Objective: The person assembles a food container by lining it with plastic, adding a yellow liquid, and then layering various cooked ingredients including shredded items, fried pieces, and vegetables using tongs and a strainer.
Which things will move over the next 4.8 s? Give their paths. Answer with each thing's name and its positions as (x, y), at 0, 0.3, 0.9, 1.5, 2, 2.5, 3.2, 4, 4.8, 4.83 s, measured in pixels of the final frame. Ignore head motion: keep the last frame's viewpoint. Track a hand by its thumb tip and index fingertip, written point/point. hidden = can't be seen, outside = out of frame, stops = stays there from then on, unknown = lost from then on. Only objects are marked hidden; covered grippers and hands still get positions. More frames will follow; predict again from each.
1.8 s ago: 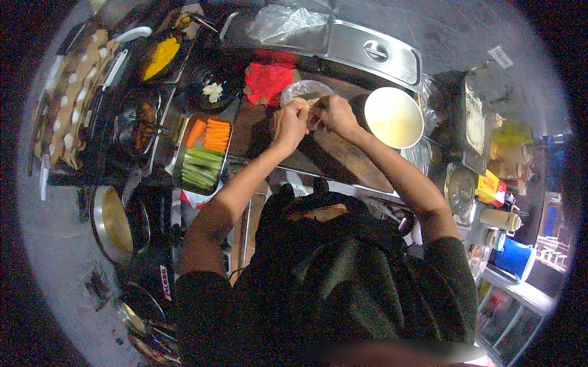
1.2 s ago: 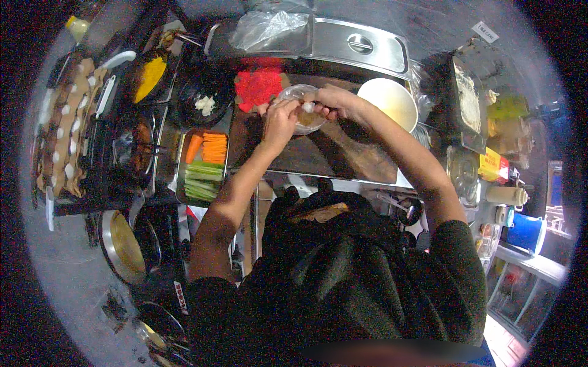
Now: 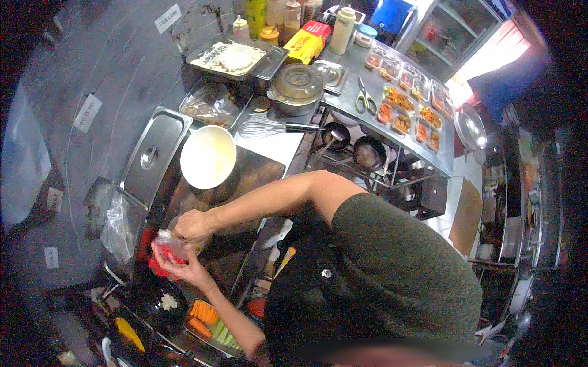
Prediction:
clear plastic bag of yellow sauce: (184, 243) (184, 241) (395, 73) (391, 69) (368, 71) (398, 90) (451, 134) hidden hidden hidden
clear round plastic tub: (175, 250) (184, 250) (186, 233) (186, 233) (186, 233) (186, 233) (186, 233) hidden hidden hidden
green-handled scissors: (365, 98) (365, 98) (365, 98) (362, 103) (264, 155) (269, 148) (269, 148) hidden hidden hidden
left hand: (186, 242)/(159, 247) (204, 238)/(166, 244) (344, 122)/(338, 111) (362, 106)/(348, 95) (278, 146)/(264, 149) (325, 229)/(313, 227) (418, 314)/(416, 315) (425, 285)/(424, 282) (416, 300)/(412, 298) (417, 300)/(413, 298)
right hand: (187, 245)/(183, 238) (166, 236)/(168, 233) (429, 33)/(422, 24) (409, 50)/(408, 54) (352, 45)/(350, 35) (320, 180)/(308, 184) (341, 288)/(327, 291) (172, 334)/(161, 332) (363, 354)/(346, 358) outside

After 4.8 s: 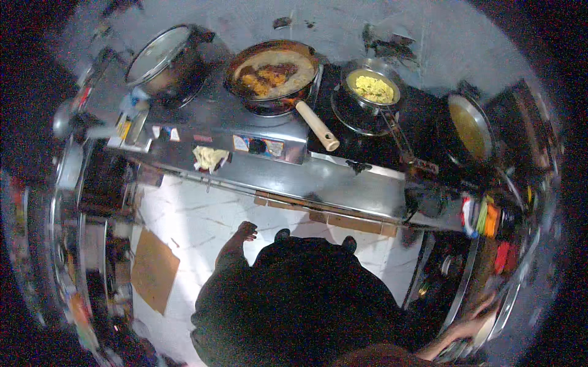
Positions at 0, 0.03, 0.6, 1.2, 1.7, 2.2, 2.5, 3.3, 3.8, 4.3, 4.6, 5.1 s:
long kitchen tongs: hidden hidden (305, 81) (324, 57) (294, 83) (300, 77) (286, 71) (286, 28) (274, 13) (334, 67) (534, 222) hidden
breaded fried piece: (254, 84) (254, 84) (254, 84) (254, 84) (256, 78) (261, 72) (274, 73) (274, 73) (274, 73) (274, 73) (274, 73) hidden
breaded fried piece: (273, 77) (273, 77) (273, 77) (281, 64) (264, 64) (264, 64) (268, 66) (294, 64) (294, 64) (294, 64) (294, 64) hidden
left hand: (252, 223)/(256, 225) (249, 222)/(254, 224) (221, 247)/(224, 246) (222, 250)/(225, 249) (223, 244)/(227, 243) (209, 200)/(213, 199) (201, 190)/(203, 186) (230, 172)/(227, 162) (261, 108)/(286, 101) (311, 107)/(336, 99) (287, 177)/(299, 187) (257, 141)/(245, 136)
right hand: (490, 299)/(499, 299) (492, 291)/(505, 290) (347, 93)/(336, 71) (354, 69)/(362, 66) (324, 87)/(335, 83) (333, 78)/(341, 85) (318, 82)/(327, 66) (315, 44)/(334, 37) (298, 55)/(318, 38) (346, 106)/(350, 96) (521, 268)/(518, 256) (495, 317)/(493, 314)

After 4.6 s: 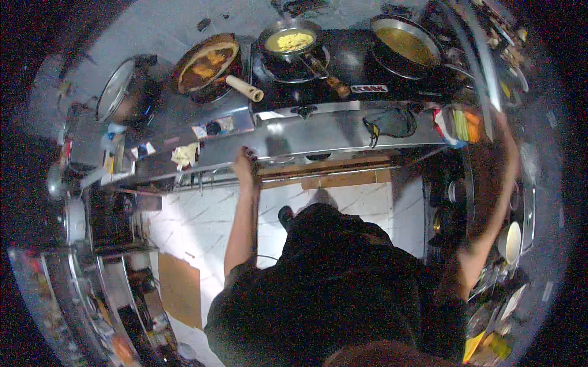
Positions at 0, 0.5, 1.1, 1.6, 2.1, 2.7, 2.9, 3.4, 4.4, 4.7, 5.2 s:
long-handled metal strainer: (291, 39) (291, 39) (291, 39) (291, 39) outside (500, 140) (505, 154) (506, 157) (508, 157) (510, 157) (513, 160)
clump of cooked yellow noodles: (292, 42) (292, 42) (292, 42) (292, 42) outside (503, 142) (509, 156) (511, 161) (514, 164) (512, 171) (512, 172)
left hand: (236, 144)/(250, 149) (210, 131)/(200, 133) (302, 130)/(308, 146) (295, 66)/(291, 63) (330, 64)/(327, 51) (489, 171)/(488, 168) (490, 172)/(490, 167) (489, 169)/(491, 165) (492, 167)/(493, 161) stops
right hand: (498, 115)/(489, 108) (516, 204)/(514, 204) (489, 111)/(491, 109) (489, 124)/(490, 123) (496, 187)/(517, 203) (497, 186)/(519, 184) (499, 185)/(520, 182) (496, 181)/(513, 181) (499, 180)/(517, 179) (498, 179)/(516, 181) (502, 178)/(521, 182)

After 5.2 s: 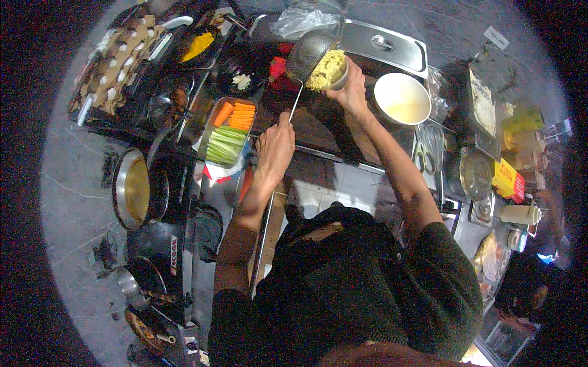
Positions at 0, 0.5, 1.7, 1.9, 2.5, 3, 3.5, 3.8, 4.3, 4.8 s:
clear round plastic tub: (330, 72) (330, 76) (335, 83) stops
long-handled metal strainer: (312, 57) (319, 56) (343, 57) (347, 53) (341, 61) (337, 62) (380, 63) (401, 77) (384, 66) (344, 47)
clump of cooked yellow noodles: (326, 71) (329, 76) (335, 85) stops
left hand: (290, 126)/(285, 122) (297, 124)/(291, 117) (314, 118)/(309, 113) (321, 117)/(315, 115) (326, 84)/(321, 82) (302, 44)/(322, 43) (302, 80)/(306, 75) (305, 88)/(308, 85) (328, 72)/(326, 72) (314, 41)/(328, 35)
right hand: (327, 91)/(347, 59) (324, 94)/(349, 62) (383, 117)/(377, 102) (381, 116)/(375, 99) (381, 119)/(373, 100) (388, 119)/(377, 94) (396, 121)/(390, 107) (411, 138)/(406, 122) (404, 126)/(401, 110) (385, 112)/(379, 97)

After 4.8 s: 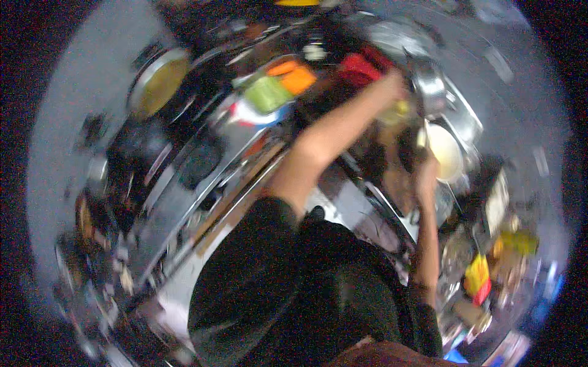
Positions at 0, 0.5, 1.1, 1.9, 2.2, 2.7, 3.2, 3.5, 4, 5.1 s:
clear round plastic tub: (395, 110) (395, 110) (395, 110) (400, 107) (393, 109) (418, 121) (417, 155) (421, 172) (422, 191) (420, 194)
long-handled metal strainer: (427, 84) (365, 49) (98, 171) (101, 164) stops
clump of cooked yellow noodles: (396, 111) (396, 111) (396, 111) (400, 107) (393, 110) (417, 121) (415, 153) (421, 169) (419, 188) (418, 193)
red cloth pot holder: (358, 70) (358, 70) (358, 70) (358, 70) (364, 75) (379, 71) (383, 103) (372, 71) (389, 117) (390, 177)
left hand: (406, 63)/(419, 66) (365, 107)/(368, 93) (219, 164)/(221, 154) (340, 95)/(344, 89) (356, 75)/(355, 72) (366, 71)/(373, 66) (366, 99)/(376, 96) (367, 75)/(369, 67) (384, 113)/(390, 112) (380, 181)/(392, 179)
right hand: (423, 157)/(426, 143) (387, 122)/(386, 113) (97, 186)/(101, 187) (390, 123)/(408, 122) (398, 119)/(404, 123) (430, 136)/(424, 132) (425, 175)/(416, 171) (428, 192)/(419, 186) (425, 213)/(417, 206) (422, 217)/(414, 213)

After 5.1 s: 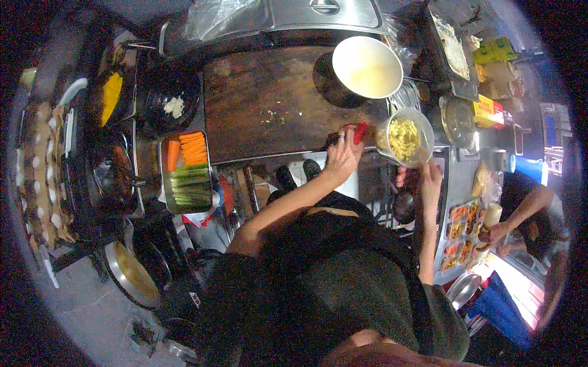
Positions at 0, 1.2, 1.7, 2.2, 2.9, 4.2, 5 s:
clear round plastic tub: (405, 138) (317, 58) stops
clump of cooked yellow noodles: (402, 139) (318, 62) stops
red cloth pot holder: (357, 134) (287, 133) (294, 99) (258, 164) (243, 206) hidden (346, 206)
left hand: (353, 145)/(361, 133) (292, 151)/(287, 138) (263, 160)/(285, 158) (252, 156)/(271, 149) (280, 238)/(284, 237) (321, 334)/(313, 332) (352, 240)/(352, 228)
right hand: (425, 158)/(413, 156) (298, 144)/(291, 146) (314, 105)/(305, 86) (284, 154)/(269, 141) (284, 156)/(273, 146) (327, 327)/(316, 327) (395, 246)/(377, 229)

